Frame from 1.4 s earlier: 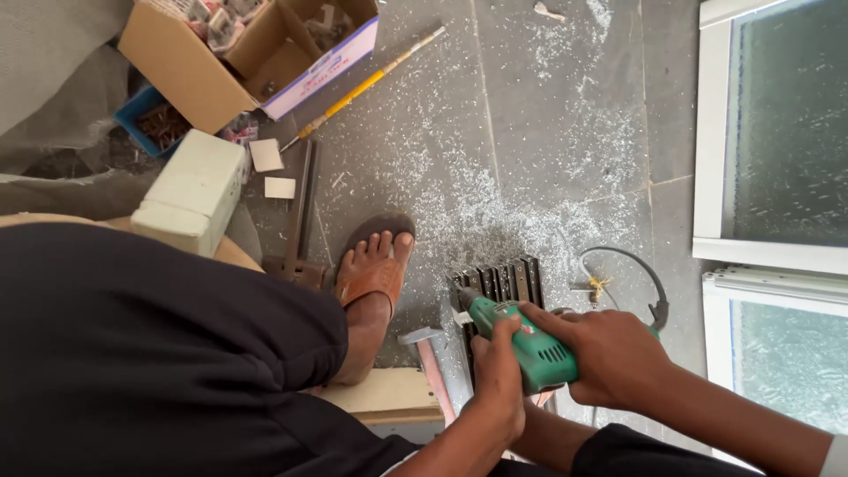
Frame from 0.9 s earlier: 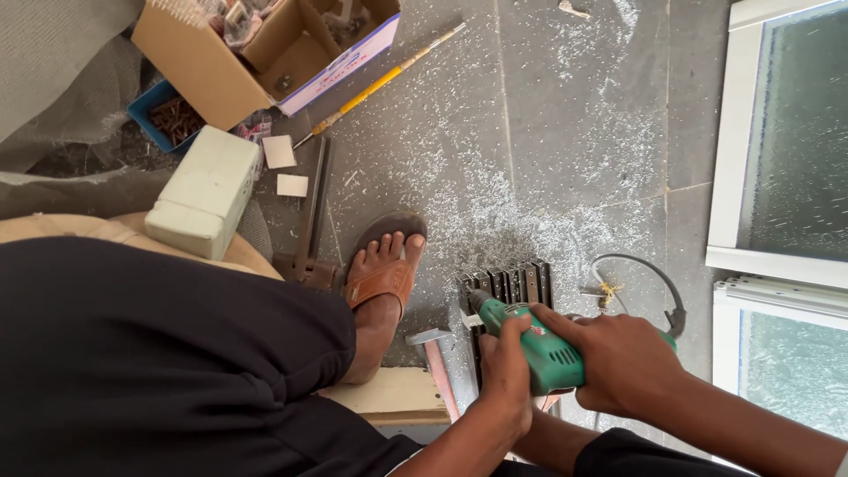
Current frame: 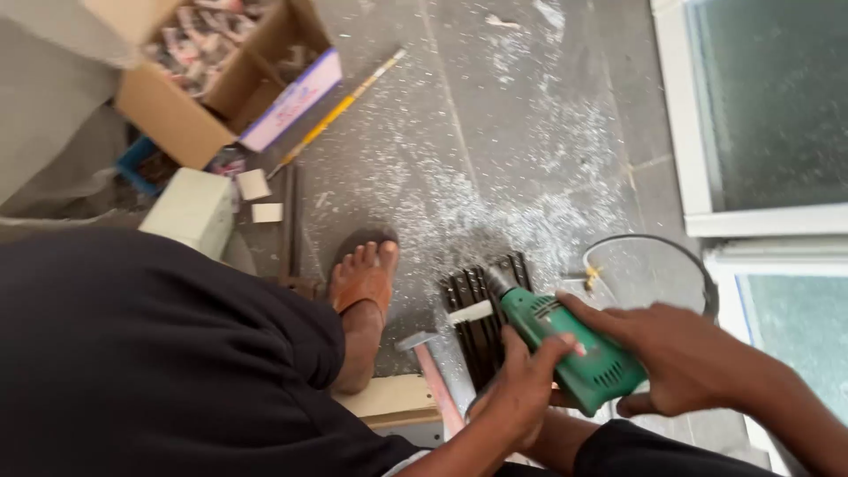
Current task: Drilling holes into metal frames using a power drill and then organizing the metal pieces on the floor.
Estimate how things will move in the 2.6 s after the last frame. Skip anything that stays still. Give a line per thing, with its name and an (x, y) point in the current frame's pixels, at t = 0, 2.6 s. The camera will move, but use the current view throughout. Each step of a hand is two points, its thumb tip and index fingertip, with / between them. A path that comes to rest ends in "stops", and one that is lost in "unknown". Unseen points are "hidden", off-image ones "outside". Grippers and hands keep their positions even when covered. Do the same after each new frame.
green power drill: (572, 347) (683, 336)
long taped bundle of bronze metal profiles: (477, 331) outside
left hand: (558, 334)/(542, 321) (543, 181)/(560, 178)
right hand: (630, 406)/(556, 297) (628, 467)/outside

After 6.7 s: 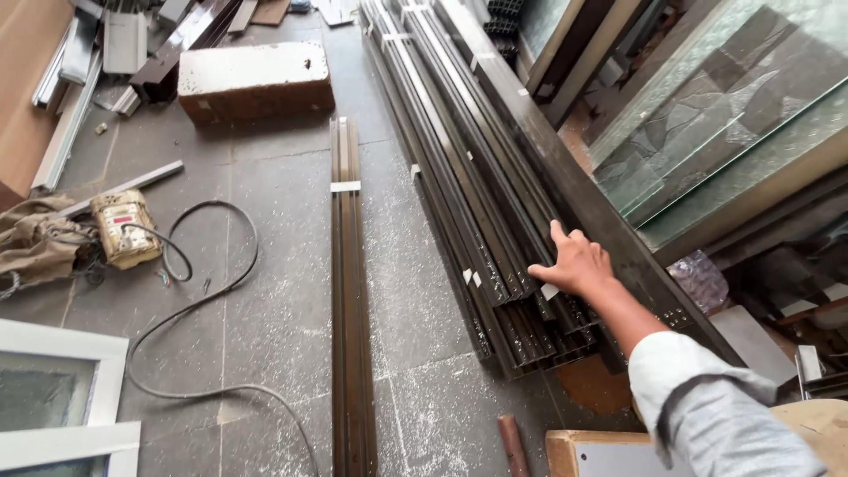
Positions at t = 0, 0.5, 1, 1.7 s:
long taped bundle of bronze metal profiles: (350, 311) (350, 311) (413, 317) (446, 235)
right hand: (531, 268)/(558, 222) (506, 296)/(533, 262) (451, 472)/(472, 436) (488, 431)/(528, 334)

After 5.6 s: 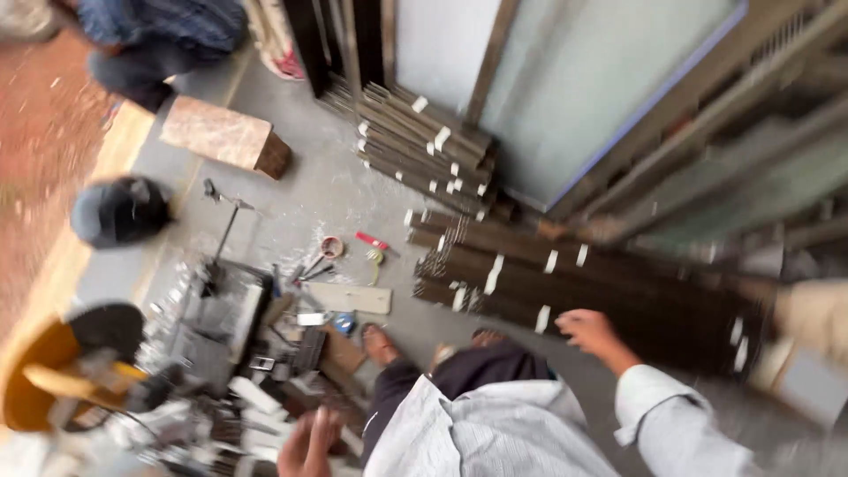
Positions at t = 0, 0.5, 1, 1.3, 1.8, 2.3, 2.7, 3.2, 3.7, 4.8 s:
short taped bundle of bronze metal profiles: (435, 114) (435, 114) (435, 114) (435, 114) (435, 114) (437, 122) (440, 121) (438, 124) (438, 123) (402, 102)
short taped bundle of dark bronze metal profiles: (427, 127) (427, 127) (427, 127) (427, 127) (427, 127) (427, 127) (427, 127) (431, 132) (430, 127) (410, 150)
right hand: (560, 320)/(560, 322) (436, 379)/(430, 371) (378, 217)/(385, 223) (344, 160)/(351, 168) (344, 181)/(349, 188) (374, 151)/(379, 157) (411, 138)/(413, 161) (419, 131)/(419, 154) (420, 131)/(426, 148) (414, 169)/(419, 170)

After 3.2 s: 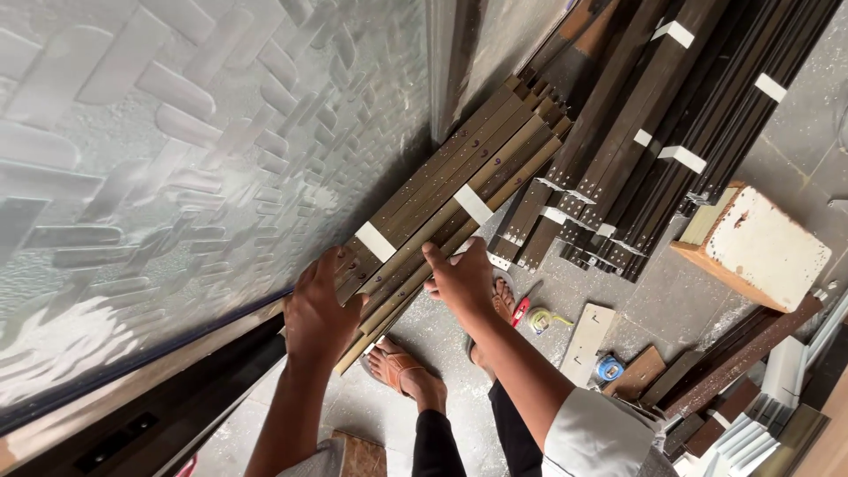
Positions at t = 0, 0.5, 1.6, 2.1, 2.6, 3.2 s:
short taped bundle of bronze metal profiles: (424, 196) (421, 195) (389, 298) (268, 446) (270, 410) hidden
short taped bundle of dark bronze metal profiles: (453, 223) (454, 227) (502, 284) (503, 297) (504, 311) (447, 338)
left hand: (364, 298)/(335, 247) (353, 282)/(337, 246) (346, 384)/(295, 350) outside (254, 439)/(232, 435) (344, 393)/(342, 388)
right hand: (424, 244)/(460, 245) (427, 242)/(466, 235) (543, 284)/(545, 272) unknown

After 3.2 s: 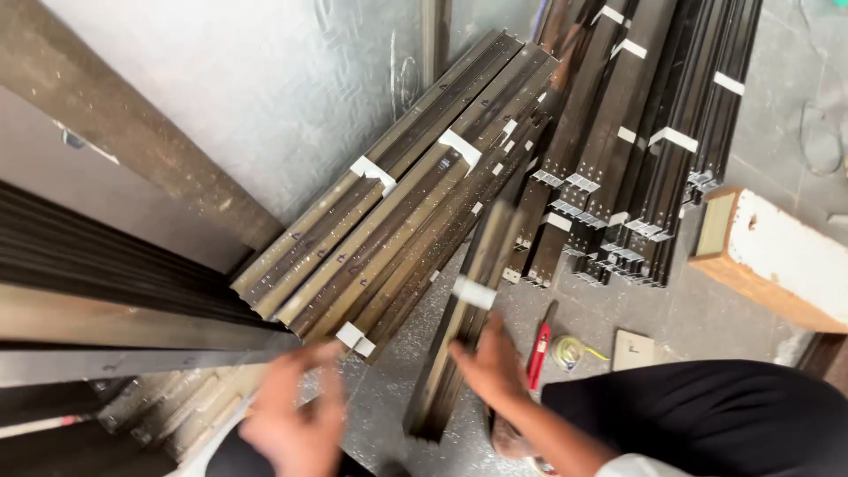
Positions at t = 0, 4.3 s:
short taped bundle of dark bronze metal profiles: (464, 318) (476, 366)
right hand: (453, 341)/(489, 310) (448, 388)/(491, 376)

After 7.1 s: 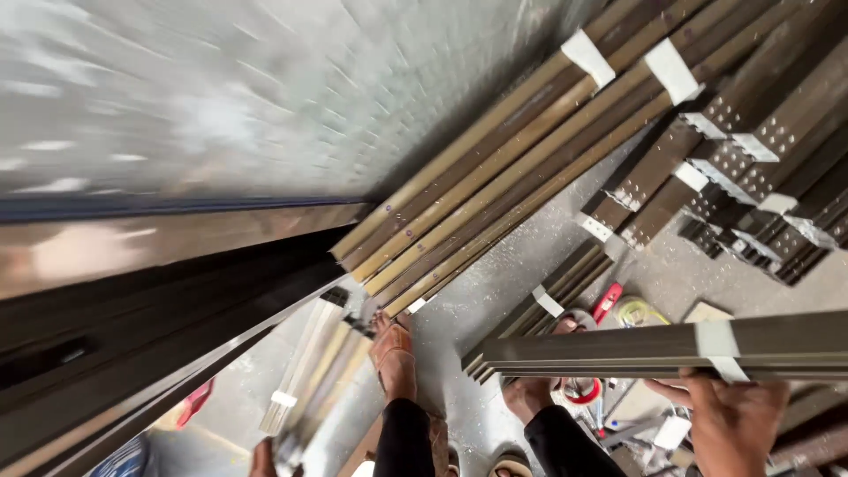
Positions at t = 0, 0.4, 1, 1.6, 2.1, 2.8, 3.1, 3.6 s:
short taped bundle of dark bronze metal profiles: (541, 307) (541, 307) (541, 307) (543, 309) (559, 329) hidden hidden hidden
short taped bundle of bronze metal profiles: (325, 391) (315, 340) hidden hidden hidden hidden hidden hidden
short taped bundle of bronze metal profiles: (676, 350) (541, 323) (497, 317) (478, 296) (596, 319) outside outside outside
left hand: outside/(280, 444) (436, 383)/(420, 351) (432, 414)/(418, 381) (500, 336)/(478, 301) unknown
right hand: (692, 377)/(729, 345) (530, 337)/(565, 302) (496, 322)/(514, 314) (519, 312)/(575, 312) (537, 366)/(591, 342) unknown

